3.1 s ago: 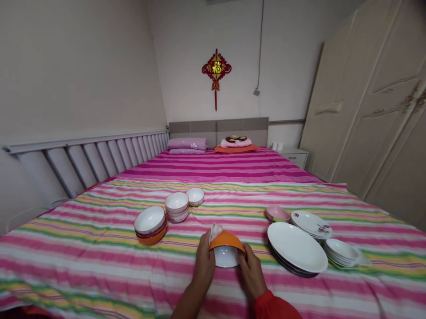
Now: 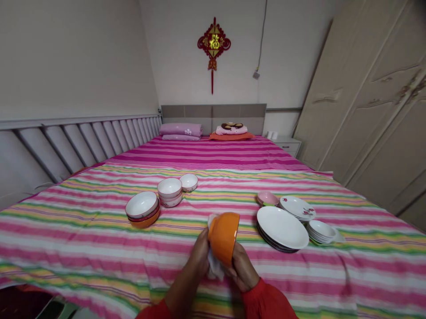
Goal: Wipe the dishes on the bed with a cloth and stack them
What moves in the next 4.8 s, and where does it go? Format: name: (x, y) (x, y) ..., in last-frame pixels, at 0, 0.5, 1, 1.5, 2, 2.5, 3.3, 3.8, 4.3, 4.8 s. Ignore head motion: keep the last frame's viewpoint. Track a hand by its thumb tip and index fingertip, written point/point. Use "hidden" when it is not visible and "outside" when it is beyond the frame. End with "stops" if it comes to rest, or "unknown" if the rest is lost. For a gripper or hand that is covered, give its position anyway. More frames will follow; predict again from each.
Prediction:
orange bowl with white interior: (224, 237) (223, 239) (228, 231) (218, 252) (228, 237) (222, 237) (219, 231) (214, 236) (217, 234) (276, 216)
pale wiping cloth: (213, 255) (207, 230) (203, 236) (200, 242) (214, 268) (207, 238) (205, 230) (214, 259) (221, 264) (198, 243)
left hand: (218, 224)/(223, 228) (210, 219)/(213, 220) unknown
right hand: (221, 240)/(220, 245) (227, 240)/(225, 246) (231, 233)/(229, 237) (225, 247)/(221, 247) (234, 237)/(232, 236) (236, 238)/(237, 223) (235, 246)/(230, 219) (224, 237)/(223, 229) (236, 235)/(234, 221) (286, 223)/(287, 213)

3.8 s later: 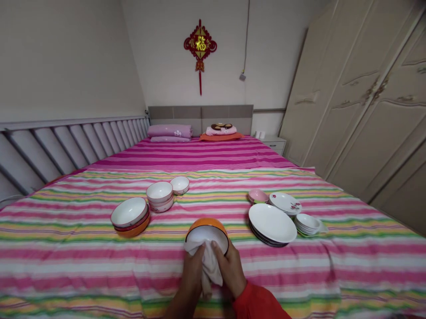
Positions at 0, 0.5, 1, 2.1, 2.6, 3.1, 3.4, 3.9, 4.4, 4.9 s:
orange bowl with white interior: (207, 238) (210, 237) (266, 213) (276, 212) stops
pale wiping cloth: (208, 262) (216, 266) (191, 248) (177, 241) (177, 237) (179, 241) (179, 239) (198, 240) (206, 217) (200, 214)
small white floral bowl: (180, 185) (180, 185) (180, 185) (180, 185) (180, 185) (194, 191) (210, 213) (212, 226) (219, 230) (214, 228)
left hand: (207, 240)/(206, 241) (214, 243)/(213, 244) (192, 234)/(190, 233) (177, 240)/(177, 232) (179, 236)/(180, 231) (179, 240)/(180, 232) (176, 238)/(177, 232) (206, 226)/(204, 216) (209, 222)/(209, 211) (205, 219)/(207, 211)
right hand: (217, 239)/(216, 231) (229, 235)/(227, 221) (276, 219)/(276, 209) (210, 194)/(211, 198) (182, 185)/(183, 188) (196, 196)/(197, 193) (215, 224)/(216, 219) (218, 232)/(218, 228) (221, 227)/(221, 230) (220, 226)/(219, 233)

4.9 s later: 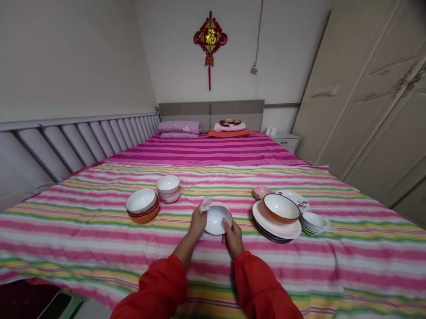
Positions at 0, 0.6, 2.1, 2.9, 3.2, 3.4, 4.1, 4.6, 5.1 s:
pale wiping cloth: (205, 206) (205, 216) (213, 209) (205, 215) (206, 213) (205, 224) (229, 211) (224, 232) (225, 221)
left hand: (210, 211)/(212, 204) (213, 218)/(210, 210) (206, 215)/(210, 205) (209, 218)/(212, 210) (213, 216)/(212, 208) (216, 220)/(211, 214) (222, 213)/(228, 210) (221, 236)/(222, 236) (222, 219)/(226, 219)
right hand: (224, 219)/(222, 226) (226, 219)/(224, 224) (225, 219)/(222, 221) (228, 217)/(223, 222) (230, 216)/(223, 217) (233, 215)/(222, 218) (231, 215)/(224, 219) stops

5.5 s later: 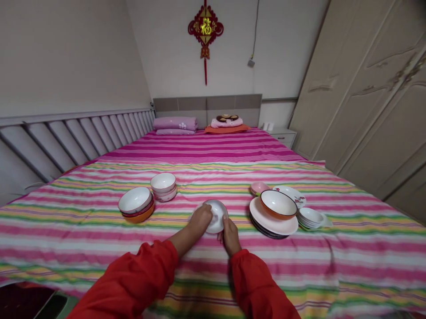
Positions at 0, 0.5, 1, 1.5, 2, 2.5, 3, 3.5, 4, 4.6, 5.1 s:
pale wiping cloth: (212, 217) (220, 225) (211, 201) (206, 225) (206, 226) (216, 197) (214, 239) (210, 202) (218, 204) (212, 210) (221, 204)
small white floral bowl: (214, 216) (213, 218) (215, 223) (221, 220) (222, 219) (221, 219) (222, 219) (219, 218) (214, 222) (223, 217) (217, 222)
left hand: (210, 217)/(213, 218) (219, 229)/(221, 230) (208, 198)/(208, 199) (204, 215)/(211, 216) (208, 217)/(211, 230) (214, 197)/(220, 204) (212, 217)/(220, 219) (215, 217)/(209, 201) (208, 214)/(218, 205) (216, 219)/(213, 211) (210, 213)/(218, 203)
right hand: (225, 215)/(219, 226) (226, 214)/(219, 225) (223, 216)/(218, 219) (226, 214)/(222, 218) (226, 214)/(223, 219) (224, 215)/(220, 220) (227, 213)/(224, 221) (226, 215)/(223, 215) (218, 222)/(217, 217) (225, 217)/(222, 226) (221, 220)/(220, 218)

